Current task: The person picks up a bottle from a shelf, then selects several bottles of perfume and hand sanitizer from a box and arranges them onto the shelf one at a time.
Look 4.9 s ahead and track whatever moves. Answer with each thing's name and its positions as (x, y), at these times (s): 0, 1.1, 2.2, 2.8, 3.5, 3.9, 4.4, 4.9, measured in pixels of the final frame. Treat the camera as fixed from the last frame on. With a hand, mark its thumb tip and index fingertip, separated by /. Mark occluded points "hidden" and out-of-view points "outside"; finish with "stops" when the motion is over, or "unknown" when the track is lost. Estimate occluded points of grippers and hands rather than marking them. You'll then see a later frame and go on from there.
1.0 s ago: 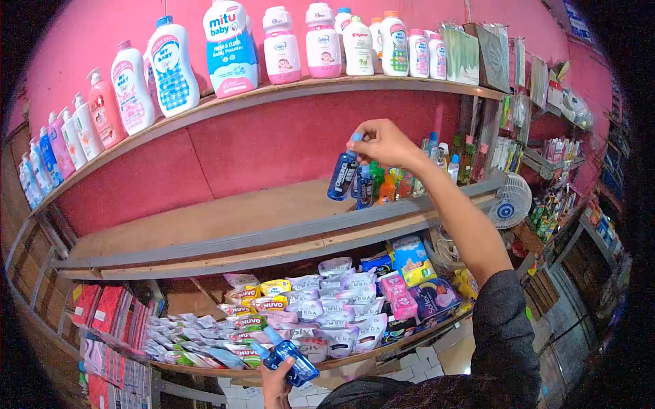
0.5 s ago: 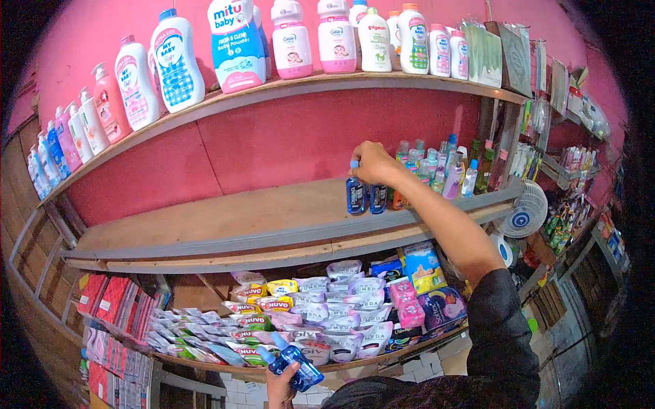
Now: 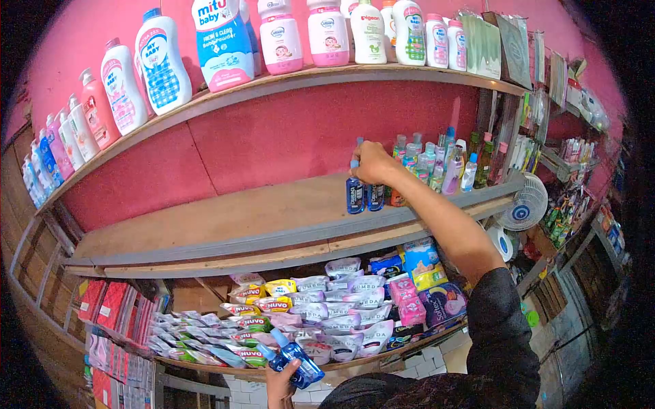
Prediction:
dark blue spray bottle with light blue cap: (355, 194) hidden hidden (335, 196) stops
dark blue spray bottle with light blue cap: (302, 362) (305, 334) (304, 267) (335, 157) (343, 180) (344, 181) (339, 183) (329, 185)
dark blue spray bottle with light blue cap: (288, 371) (279, 335) (295, 333) (276, 365) (275, 364) (273, 364) (283, 339) (303, 301)
left hand: (297, 361)/(289, 352) (308, 335)/(294, 325) (303, 322)/(306, 302) (277, 350)/(279, 340) (276, 350)/(277, 340) (275, 349)/(276, 340) (297, 327)/(293, 313) (323, 314)/(322, 303)
right hand: (353, 172)/(359, 165) (314, 234)/(320, 219) (317, 226)/(319, 225) (334, 131)/(347, 125) (345, 154)/(353, 147) (345, 158)/(355, 148) (302, 190)/(305, 174) (306, 272)/(307, 266)

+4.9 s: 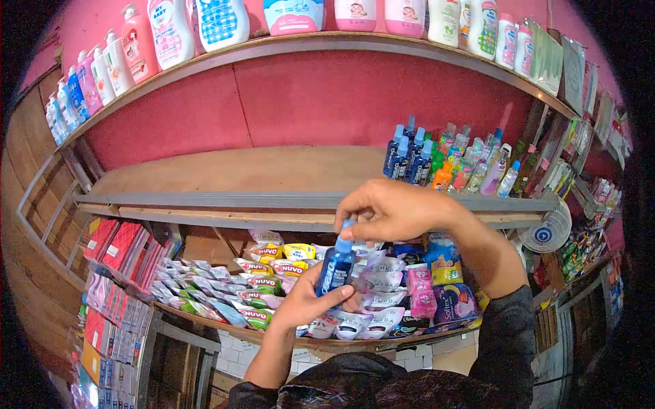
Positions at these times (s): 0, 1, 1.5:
dark blue spray bottle with light blue cap: (335, 271) (327, 245) (358, 119)
left hand: (351, 289)/(352, 276) (312, 266)/(321, 250) (300, 297)/(294, 286)
right hand: (348, 240)/(348, 234) (337, 209)/(343, 210) (380, 92)/(380, 87)

